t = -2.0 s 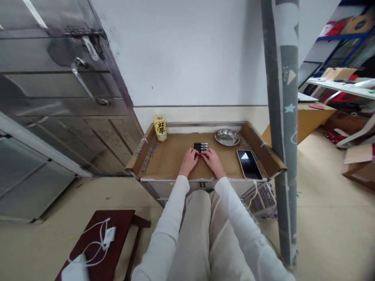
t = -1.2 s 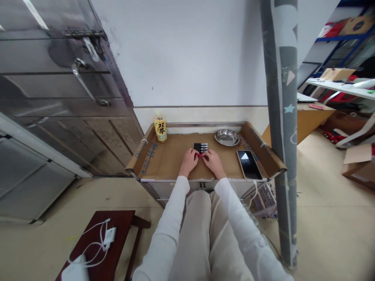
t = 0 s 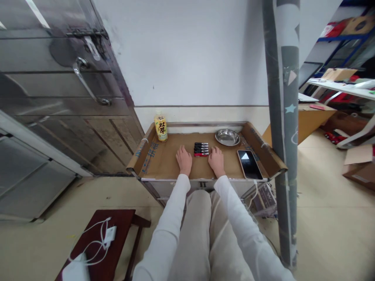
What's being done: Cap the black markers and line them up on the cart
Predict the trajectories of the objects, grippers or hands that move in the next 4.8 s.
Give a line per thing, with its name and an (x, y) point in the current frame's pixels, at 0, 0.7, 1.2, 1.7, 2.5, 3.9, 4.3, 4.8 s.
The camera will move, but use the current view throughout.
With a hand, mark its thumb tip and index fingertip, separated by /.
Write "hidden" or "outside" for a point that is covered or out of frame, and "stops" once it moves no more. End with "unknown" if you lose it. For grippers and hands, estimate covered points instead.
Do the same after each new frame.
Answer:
left hand: (187, 153)/(185, 146) (188, 154)/(187, 147) (188, 154)/(187, 148) (188, 154)/(187, 148) (196, 156)/(198, 154) (199, 158)/(200, 157) (199, 156)/(199, 155) (200, 154)/(201, 154)
right hand: (212, 154)/(211, 148) (212, 155)/(211, 150) (212, 155)/(210, 150) (212, 155)/(210, 150) (208, 155)/(204, 156) (206, 159)/(205, 157) (206, 157)/(205, 156) (207, 153)/(204, 153)

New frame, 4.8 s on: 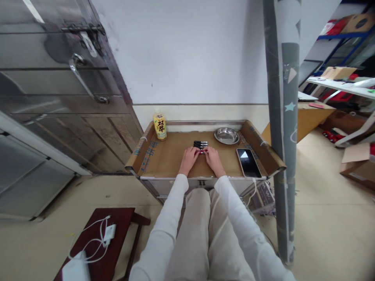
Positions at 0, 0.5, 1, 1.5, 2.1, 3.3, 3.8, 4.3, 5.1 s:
red marker: (200, 152) (200, 152) (200, 152) (200, 155) (197, 152) (184, 147) stops
left hand: (199, 153)/(200, 152) (199, 152)/(200, 151) (200, 153)/(201, 151) (202, 157)/(202, 154) (199, 152)/(199, 150) (187, 148)/(189, 146) (189, 143)/(190, 139) (187, 147)/(189, 145) (195, 152)/(198, 152)

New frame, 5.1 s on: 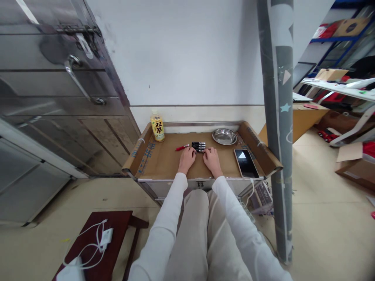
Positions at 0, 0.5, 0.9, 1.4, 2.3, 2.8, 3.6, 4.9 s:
black marker: (199, 151) (199, 151) (198, 152) (199, 151) (198, 153) (195, 151) (184, 147) (182, 147)
left hand: (193, 153)/(196, 153) (197, 155)/(198, 155) (197, 154)/(198, 154) (198, 154)/(200, 154) (199, 155)/(198, 153) (198, 152)/(198, 151) (186, 150)/(189, 146) (186, 151)/(187, 145)
right hand: (206, 154)/(203, 152) (205, 154)/(203, 153) (204, 153)/(203, 153) (202, 154)/(201, 153) (207, 152)/(206, 151) (203, 155)/(200, 145) (203, 156)/(202, 142) (204, 155)/(202, 146)

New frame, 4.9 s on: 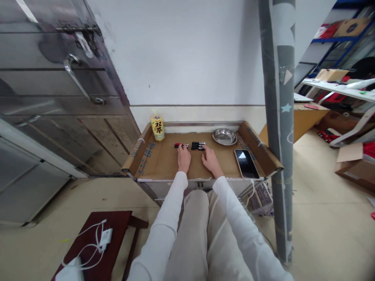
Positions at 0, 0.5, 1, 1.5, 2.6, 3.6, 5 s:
black marker: (198, 148) (198, 148) (198, 148) (198, 148) (199, 149) (194, 148) (183, 146)
left hand: (186, 151)/(187, 145) (193, 152)/(196, 151) (196, 153)/(197, 152) (197, 154)/(197, 153) (196, 153)/(201, 149) (196, 150)/(196, 147) (188, 147)/(187, 145)
right hand: (204, 155)/(202, 146) (205, 155)/(202, 149) (205, 155)/(203, 152) (204, 154)/(203, 153) (204, 152)/(203, 152) (204, 155)/(205, 140) (206, 154)/(202, 152)

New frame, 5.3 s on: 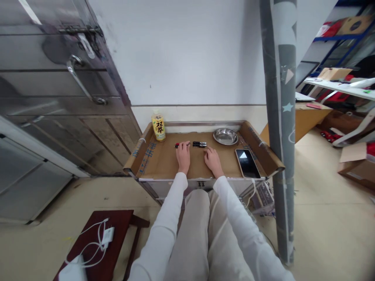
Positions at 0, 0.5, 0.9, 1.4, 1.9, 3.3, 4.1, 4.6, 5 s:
left hand: (189, 146)/(189, 143) (187, 149)/(187, 147) (189, 148)/(190, 146) (186, 149)/(187, 147) (194, 151)/(195, 149) (198, 152)/(198, 152) (199, 153)/(199, 152) (199, 151)/(201, 144) (202, 155)/(201, 152)

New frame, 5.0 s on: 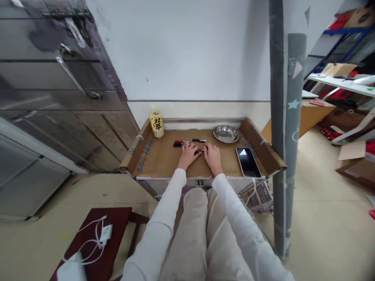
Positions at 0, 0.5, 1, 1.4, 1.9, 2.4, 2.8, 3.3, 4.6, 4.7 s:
black marker: (198, 151) (196, 147) (181, 146) stops
left hand: (201, 153)/(200, 150) (198, 149)/(198, 147) (187, 145)/(187, 143) (186, 150)/(185, 146) (186, 149)/(185, 146) (184, 148)/(184, 146) (188, 148)/(190, 145) (195, 148)/(196, 142) (199, 147)/(199, 146) (199, 146)/(200, 146)

